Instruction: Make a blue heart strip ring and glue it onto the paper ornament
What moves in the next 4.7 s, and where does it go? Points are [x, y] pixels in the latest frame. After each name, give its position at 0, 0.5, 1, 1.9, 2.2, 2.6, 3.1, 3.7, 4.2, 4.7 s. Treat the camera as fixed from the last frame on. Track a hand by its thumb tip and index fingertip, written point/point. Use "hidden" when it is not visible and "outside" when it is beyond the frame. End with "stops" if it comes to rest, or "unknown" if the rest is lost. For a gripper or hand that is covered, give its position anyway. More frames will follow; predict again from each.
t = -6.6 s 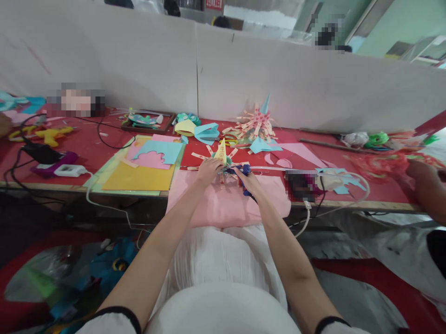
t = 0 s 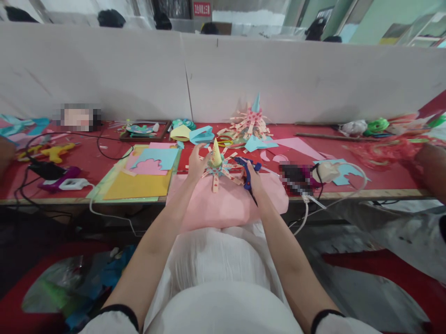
blue hot glue gun: hidden hidden [245, 167] [244, 169] [244, 169] [242, 170] [238, 172] [237, 171] stops
left hand: [210, 151]/[207, 145] [215, 148]/[214, 145] [217, 149]/[216, 146] [218, 169]/[216, 167] [217, 168]/[217, 167] [216, 168]/[216, 168] [217, 167]/[216, 168] [214, 164]/[214, 167] stops

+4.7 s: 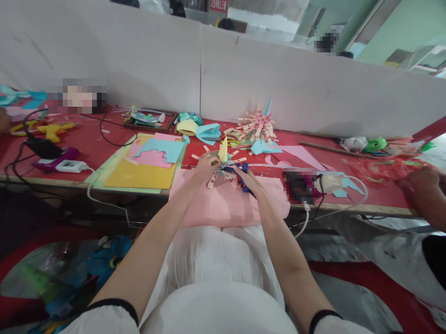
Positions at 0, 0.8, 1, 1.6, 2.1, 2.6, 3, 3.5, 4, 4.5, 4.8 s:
blue hot glue gun: [240, 171] [241, 170] [241, 170] [248, 174] stops
right hand: [233, 166]/[237, 179] [231, 167]/[237, 179] [233, 166]/[238, 180] [244, 169]/[245, 181] stops

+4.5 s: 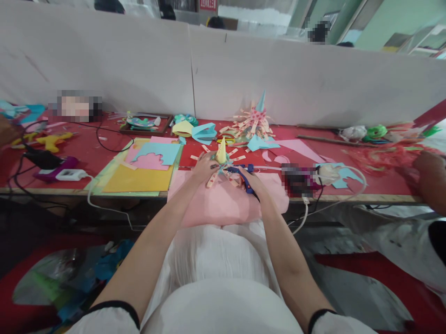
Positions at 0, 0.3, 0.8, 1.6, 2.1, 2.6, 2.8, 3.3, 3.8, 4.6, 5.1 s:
blue hot glue gun: [244, 173] [244, 172] [244, 172] [260, 151] [265, 155] [268, 159] stops
left hand: [220, 166]/[219, 167] [220, 166]/[219, 167] [220, 166]/[219, 168] [213, 157]/[216, 163] [213, 157]/[215, 162] [212, 157]/[214, 163] [212, 157]/[214, 163] [216, 159]/[214, 160] [220, 166]/[218, 167] stops
right hand: [238, 167]/[240, 181] [238, 167]/[240, 181] [239, 167]/[241, 180] [249, 151]/[254, 158] [264, 162]/[267, 153] [259, 153]/[262, 149] [241, 159]/[240, 159] [232, 163]/[230, 167] [225, 168]/[223, 162] [229, 166]/[227, 162] [228, 167]/[226, 166]

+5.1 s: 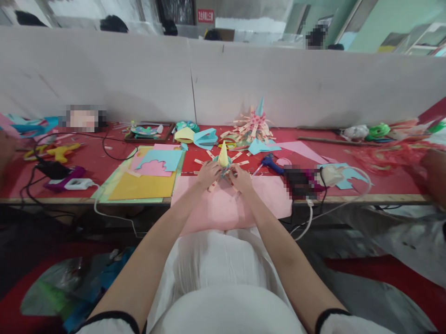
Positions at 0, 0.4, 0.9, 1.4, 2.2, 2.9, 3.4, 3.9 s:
paper ornament with yellow cone: [224, 164] [223, 164] [224, 164] [224, 165] [209, 139] [218, 139] [219, 136] [224, 117]
left hand: [222, 171]/[222, 173] [221, 171]/[222, 174] [222, 170]/[222, 173] [216, 150]/[216, 145] [224, 154]/[225, 153] [217, 133]/[216, 132] [217, 132]/[216, 132] [215, 131]/[211, 119]
right hand: [230, 171]/[228, 170] [229, 172]/[228, 171] [230, 172]/[229, 171] [245, 160]/[239, 167] [241, 159]/[238, 159] [232, 150]/[230, 151] [228, 149]/[229, 152] [234, 130]/[235, 137]

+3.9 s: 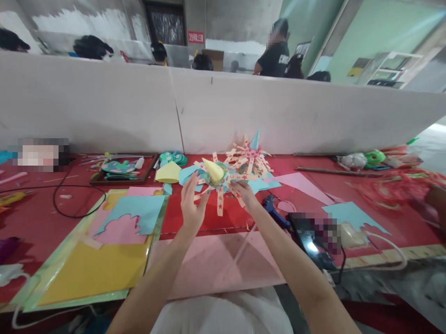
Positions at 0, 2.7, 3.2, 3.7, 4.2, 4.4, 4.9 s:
paper ornament with yellow cone: [217, 175] hidden [256, 147] stops
left hand: [207, 191]/[201, 177] [210, 202]/[213, 195] [183, 216]/[182, 206] [159, 243]/[149, 230] [144, 248]/[146, 239] [129, 254]/[134, 233] [148, 254]/[143, 243]

